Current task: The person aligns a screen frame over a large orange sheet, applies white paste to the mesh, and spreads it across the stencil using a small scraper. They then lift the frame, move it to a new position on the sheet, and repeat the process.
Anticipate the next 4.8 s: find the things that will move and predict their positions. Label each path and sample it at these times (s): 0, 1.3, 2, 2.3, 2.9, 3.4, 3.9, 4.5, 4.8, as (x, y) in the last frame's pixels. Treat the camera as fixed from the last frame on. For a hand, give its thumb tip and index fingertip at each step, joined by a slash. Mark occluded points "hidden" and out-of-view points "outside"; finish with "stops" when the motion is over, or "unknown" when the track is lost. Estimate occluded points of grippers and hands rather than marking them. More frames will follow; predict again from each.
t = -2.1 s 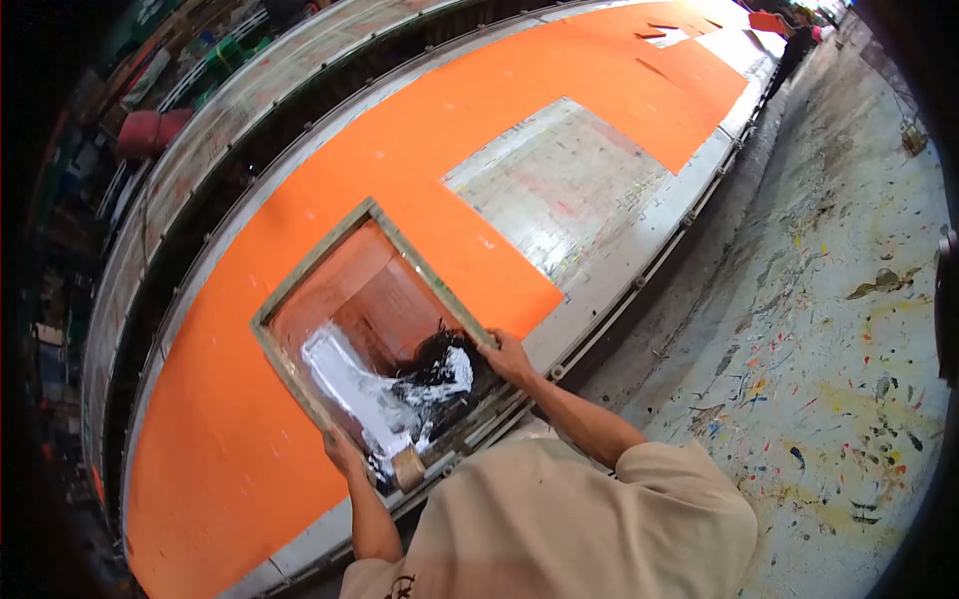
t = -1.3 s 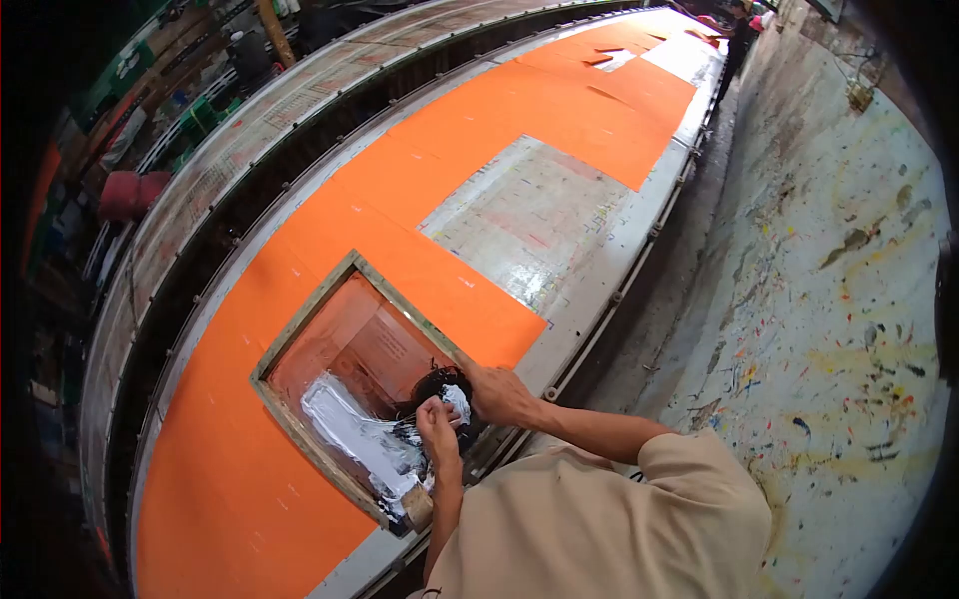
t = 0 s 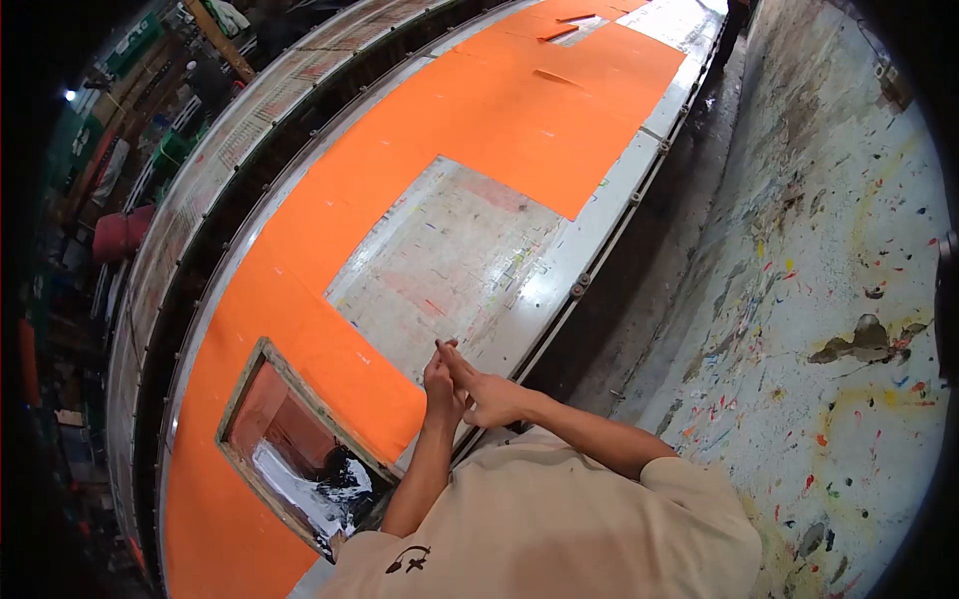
left hand: (440, 345)/(454, 345) (404, 347)/(421, 353) (393, 344)/(416, 354) (396, 345)/(415, 356) (427, 377)/(434, 385) (423, 407)/(426, 411) (458, 394)/(426, 365) (464, 399)/(434, 361) (464, 398)/(439, 362)
right hand: (469, 409)/(447, 340) (433, 434)/(403, 363) (415, 427)/(397, 354) (420, 433)/(394, 360) (449, 426)/(422, 381) (492, 387)/(490, 385) stops

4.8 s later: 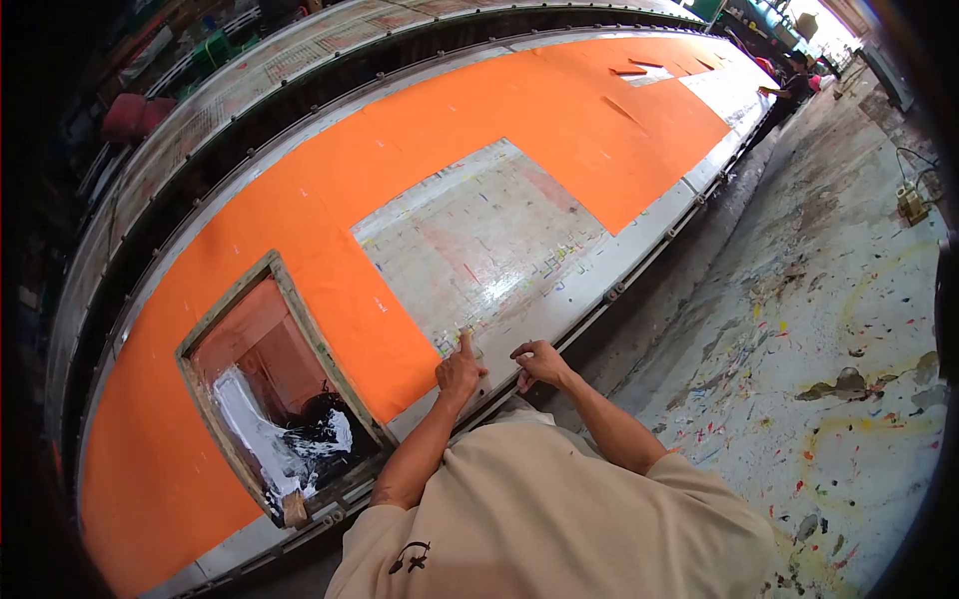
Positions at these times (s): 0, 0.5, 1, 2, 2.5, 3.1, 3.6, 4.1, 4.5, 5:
wooden screen-printing frame: (277, 394) (277, 394) (277, 394) (277, 394) (266, 382) (263, 373) (329, 288) (516, 198) (589, 157) (638, 131)
left hand: (482, 371)/(466, 328) (483, 372)/(471, 330) (482, 370)/(467, 328) (265, 383)/(248, 371) (198, 412)/(199, 405) (189, 382)/(196, 376) (223, 371)/(237, 367) (374, 264)/(381, 278) (464, 189)/(469, 202) (572, 169)/(573, 182)
right hand: (518, 358)/(512, 358) (516, 360)/(511, 360) (516, 360)/(505, 362) (483, 398)/(476, 396) (354, 422)/(365, 404) (346, 421)/(363, 413) (428, 300)/(441, 285) (580, 215)/(581, 210) (634, 186)/(636, 179) (659, 151)/(660, 146)

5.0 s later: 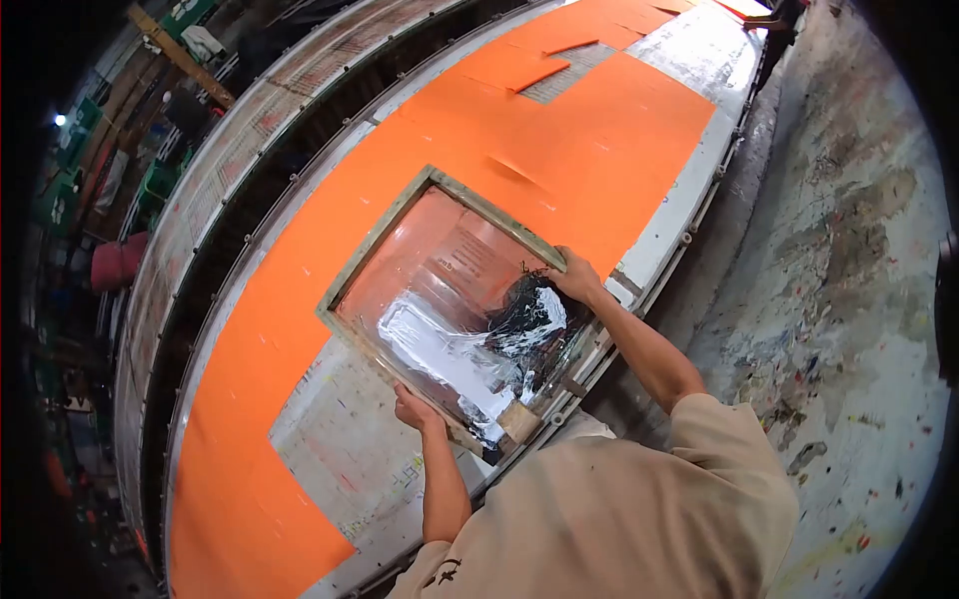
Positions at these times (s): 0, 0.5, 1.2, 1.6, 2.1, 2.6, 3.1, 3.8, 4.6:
wooden screen-printing frame: (457, 310) (463, 316) (443, 359) (437, 366) (437, 368) (435, 371) (434, 373) (448, 362) (460, 358)
left hand: (394, 382)/(413, 380) (397, 390)/(391, 402) (420, 406)/(407, 413) (428, 411)/(414, 419) stops
right hand: (547, 270)/(556, 248) (559, 302)/(560, 274) (561, 316)/(563, 285) (556, 309)/(562, 281) (551, 318)/(565, 282) (553, 318)/(565, 281) (571, 322)/(570, 284) (593, 327)/(599, 301) (588, 330)/(595, 304)

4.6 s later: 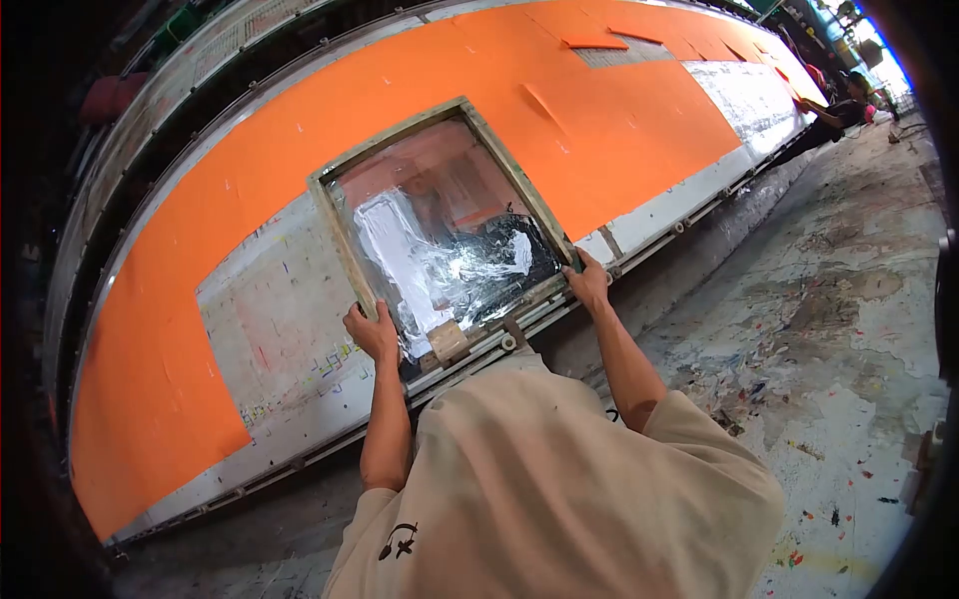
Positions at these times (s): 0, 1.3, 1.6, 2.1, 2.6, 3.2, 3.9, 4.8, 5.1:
wooden screen-printing frame: (444, 234) (427, 226) (437, 229) (435, 230) (434, 233) (437, 231) (438, 226) (433, 222) (425, 213)
right hand: (564, 268)/(578, 247) (572, 266)/(578, 251) (571, 268)/(576, 254) (569, 265)/(577, 251) (571, 266)/(576, 252) (566, 265)/(574, 249) (574, 264)/(575, 248) (551, 244)/(563, 246) (557, 246)/(562, 246)

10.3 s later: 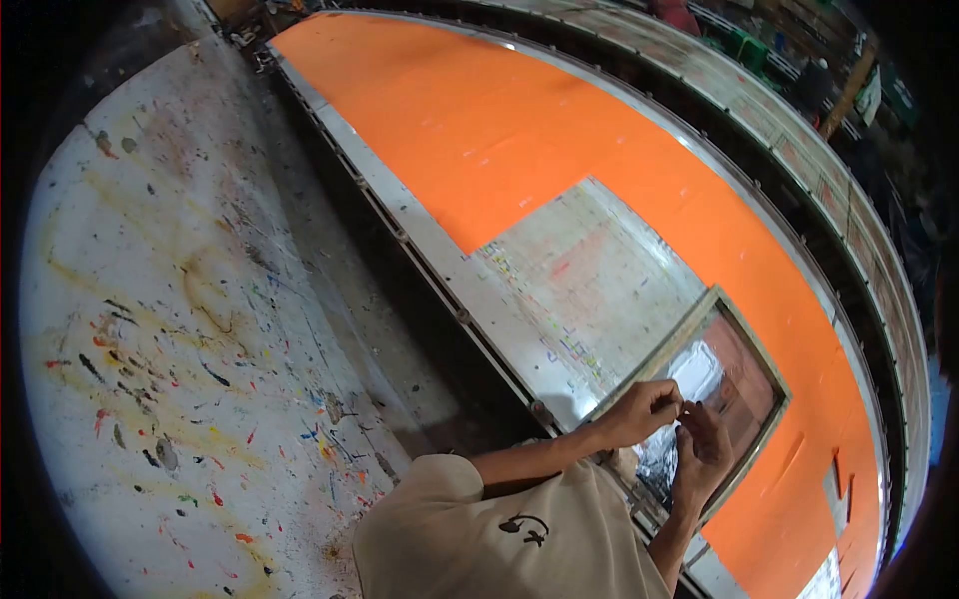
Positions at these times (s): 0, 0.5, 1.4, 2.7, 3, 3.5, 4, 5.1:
left hand: (677, 411)/(671, 414) (672, 428)/(674, 425) (661, 419)/(657, 427) (676, 431)/(667, 437) (680, 447)/(666, 456) (674, 457)/(668, 459) (661, 442)/(654, 445) (664, 459)/(663, 463)
right hand: (681, 431)/(696, 408) (683, 432)/(698, 406) (668, 428)/(684, 406) (678, 453)/(696, 433) (689, 460)/(707, 442) (678, 462)/(698, 442) (678, 455)/(698, 436) (669, 461)/(691, 441)

